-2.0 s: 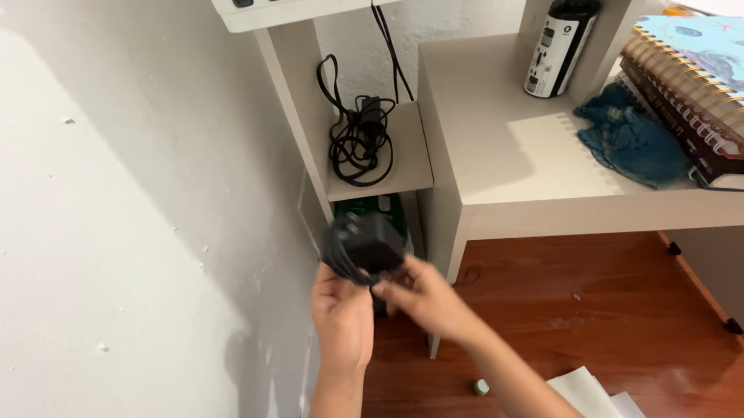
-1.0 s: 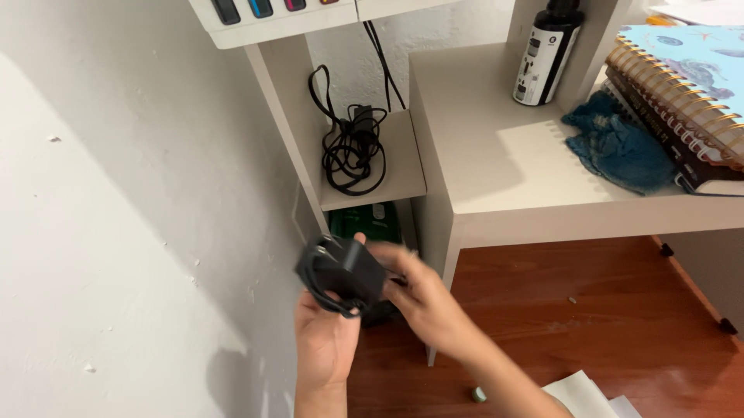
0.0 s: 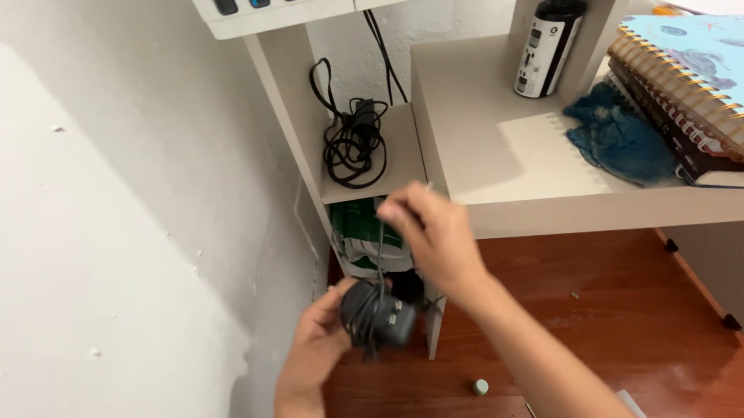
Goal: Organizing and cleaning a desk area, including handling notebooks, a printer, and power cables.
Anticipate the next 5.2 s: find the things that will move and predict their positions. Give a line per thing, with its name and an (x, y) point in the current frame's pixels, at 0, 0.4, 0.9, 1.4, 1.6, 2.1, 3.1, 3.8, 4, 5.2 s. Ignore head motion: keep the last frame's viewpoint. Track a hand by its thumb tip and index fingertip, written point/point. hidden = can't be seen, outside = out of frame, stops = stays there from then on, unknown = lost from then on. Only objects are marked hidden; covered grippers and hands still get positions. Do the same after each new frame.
black wall charger with cord: (377, 316) (327, 242) (383, 310) (370, 246) (403, 290) (484, 149) (479, 78) (488, 81) (488, 81) hidden
black laptop power adapter with cables: (355, 140) (355, 140) (355, 140) (355, 140) (355, 140) (355, 140) (355, 140) (355, 140) (355, 140) (388, 313)
left hand: (365, 319)/(366, 284) (329, 265)/(310, 241) (371, 318)/(373, 280) (365, 269)/(345, 242) (383, 294)/(378, 260) (495, 137)/(447, 130) (476, 86)/(462, 63) (371, 192)/(363, 168) (340, 203)/(333, 181) outside/(395, 382)
right hand: (383, 209)/(386, 210) (362, 330)/(370, 320) (397, 260)/(399, 263) (422, 326)/(408, 301) (420, 289)/(417, 276) (501, 99)/(501, 110) (532, 135)/(528, 115) (527, 143)/(529, 121) (539, 129)/(536, 118) (381, 315)/(379, 296)

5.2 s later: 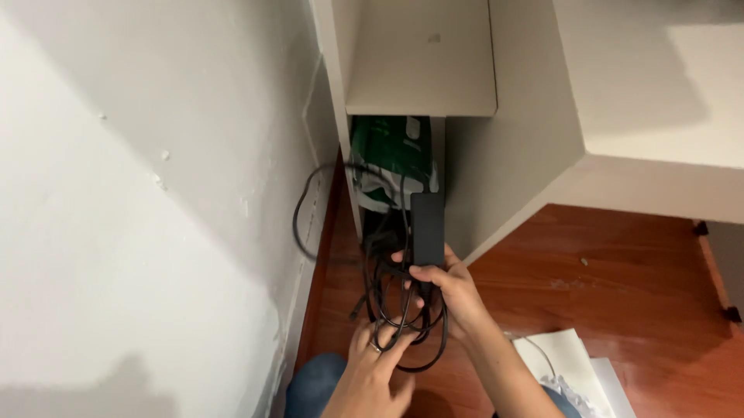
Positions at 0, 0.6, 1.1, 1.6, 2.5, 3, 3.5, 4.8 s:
black laptop power adapter with cables: (416, 261) (395, 273) (409, 277) (386, 298) (409, 314) (417, 347) (398, 334) (462, 223)
left hand: (409, 377)/(413, 337) (414, 266)/(392, 245) (418, 249)/(412, 253) (376, 256)/(381, 259) (324, 286)/(340, 287) (376, 335)/(387, 344) (387, 367)/(384, 376) (453, 256)/(442, 220)
right hand: (414, 267)/(415, 244) (398, 304)/(401, 288) (411, 306)/(430, 332) (419, 315)/(430, 334) (651, 309)/(605, 321) (552, 323)/(543, 335) (502, 366)/(498, 328) (539, 188)/(489, 174)

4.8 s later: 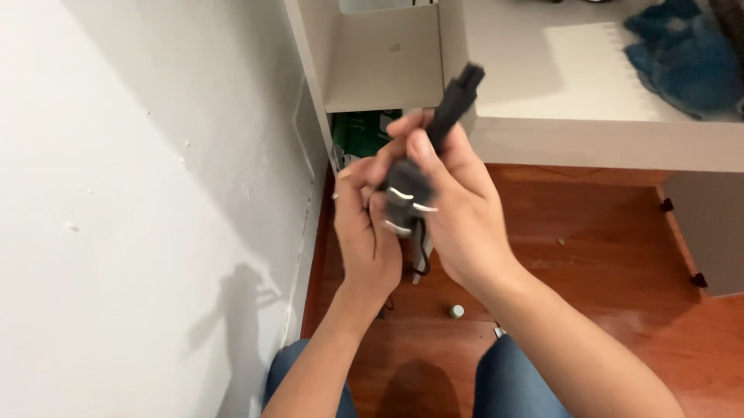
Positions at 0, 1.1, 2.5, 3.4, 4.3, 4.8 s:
black laptop power adapter with cables: (416, 192) (383, 257) (399, 237) (429, 204) (386, 236) (468, 206)
left hand: (389, 191)/(383, 172) (391, 226)/(366, 246) (389, 245)/(375, 249) (330, 239)/(333, 209) (362, 196)/(370, 193) (418, 197)/(383, 148)
right hand: (422, 132)/(397, 129) (365, 301)/(373, 224) (412, 257)/(414, 229) (395, 221)/(399, 198) (374, 277)/(378, 201) (435, 226)/(443, 191)

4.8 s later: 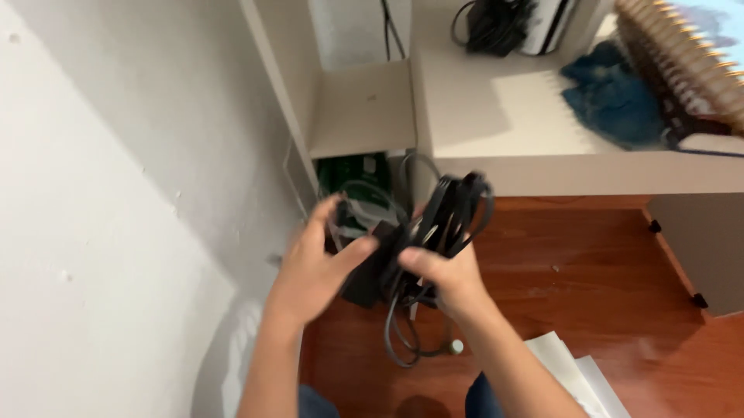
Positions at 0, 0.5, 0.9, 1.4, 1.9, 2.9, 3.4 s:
black laptop power adapter with cables: (421, 244) (454, 115) (453, 3) (443, 43) (453, 31) (471, 27) (463, 18)
left hand: (375, 240)/(348, 198) (475, 114)/(452, 89) outside (444, 24)/(394, 15) outside outside (478, 57)/(492, 41)
right hand: (397, 264)/(403, 231) (454, 47)/(441, 74) outside (506, 8)/outside (469, 40)/outside (521, 6)/(515, 5) (503, 25)/(506, 28)

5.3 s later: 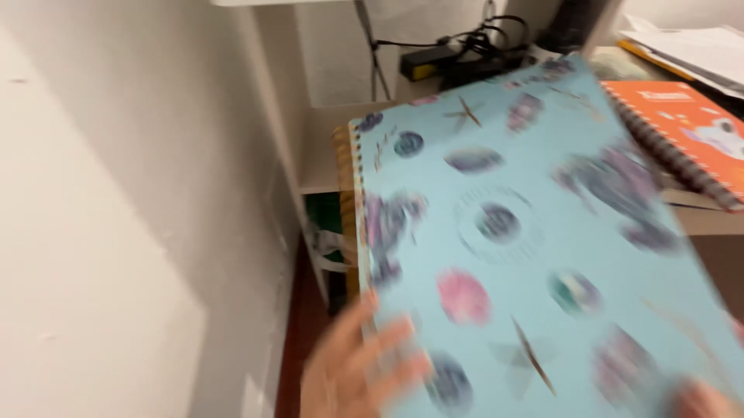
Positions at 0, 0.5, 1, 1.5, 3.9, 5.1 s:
light blue seashell spiral notebook: (517, 255) (356, 142) (347, 125) (348, 125) (345, 133) (345, 133)
orange notebook and dark book stack: (686, 134) (686, 134) (686, 134) (686, 134) (597, 263) (286, 104)
left hand: (392, 359)/(407, 339) (316, 225)/(312, 184) (314, 205)/(315, 174) (316, 205)/(313, 173) (509, 345)/(474, 271) (280, 184)/(270, 167)

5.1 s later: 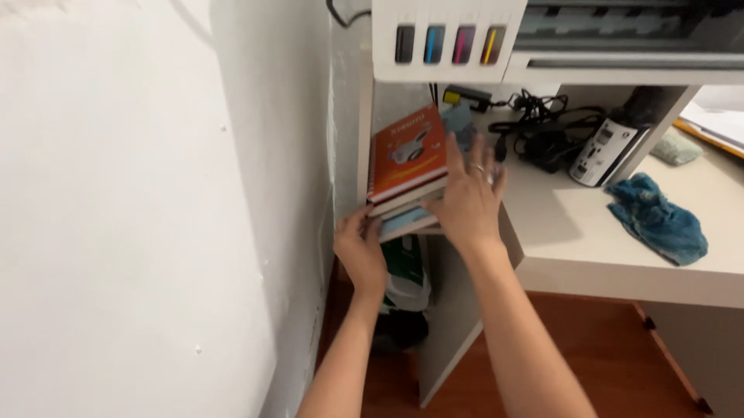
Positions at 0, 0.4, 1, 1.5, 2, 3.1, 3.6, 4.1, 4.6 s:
black laptop power adapter with cables: (517, 110) (517, 110) (517, 110) (517, 110) (517, 110) (533, 306) (588, 353) (621, 366) (564, 382)
orange notebook and dark book stack: (407, 157) (409, 163) (417, 167) (421, 197) (421, 197) (421, 197) (421, 197) (421, 197) hidden
left hand: (381, 224)/(374, 208) (377, 224)/(375, 210) (421, 238)/(405, 200) (498, 325)/(459, 282) (468, 326)/(449, 306) (468, 320)/(449, 301) (467, 323)/(446, 306) (503, 362)/(474, 350) (484, 361)/(498, 357)
right hand: (430, 201)/(455, 141) (426, 201)/(434, 157) (574, 241)/(571, 233) (608, 228)/(626, 248) (497, 300)/(487, 309) (550, 271)/(545, 267) (552, 372)/(543, 374) outside (542, 415)/(530, 416)

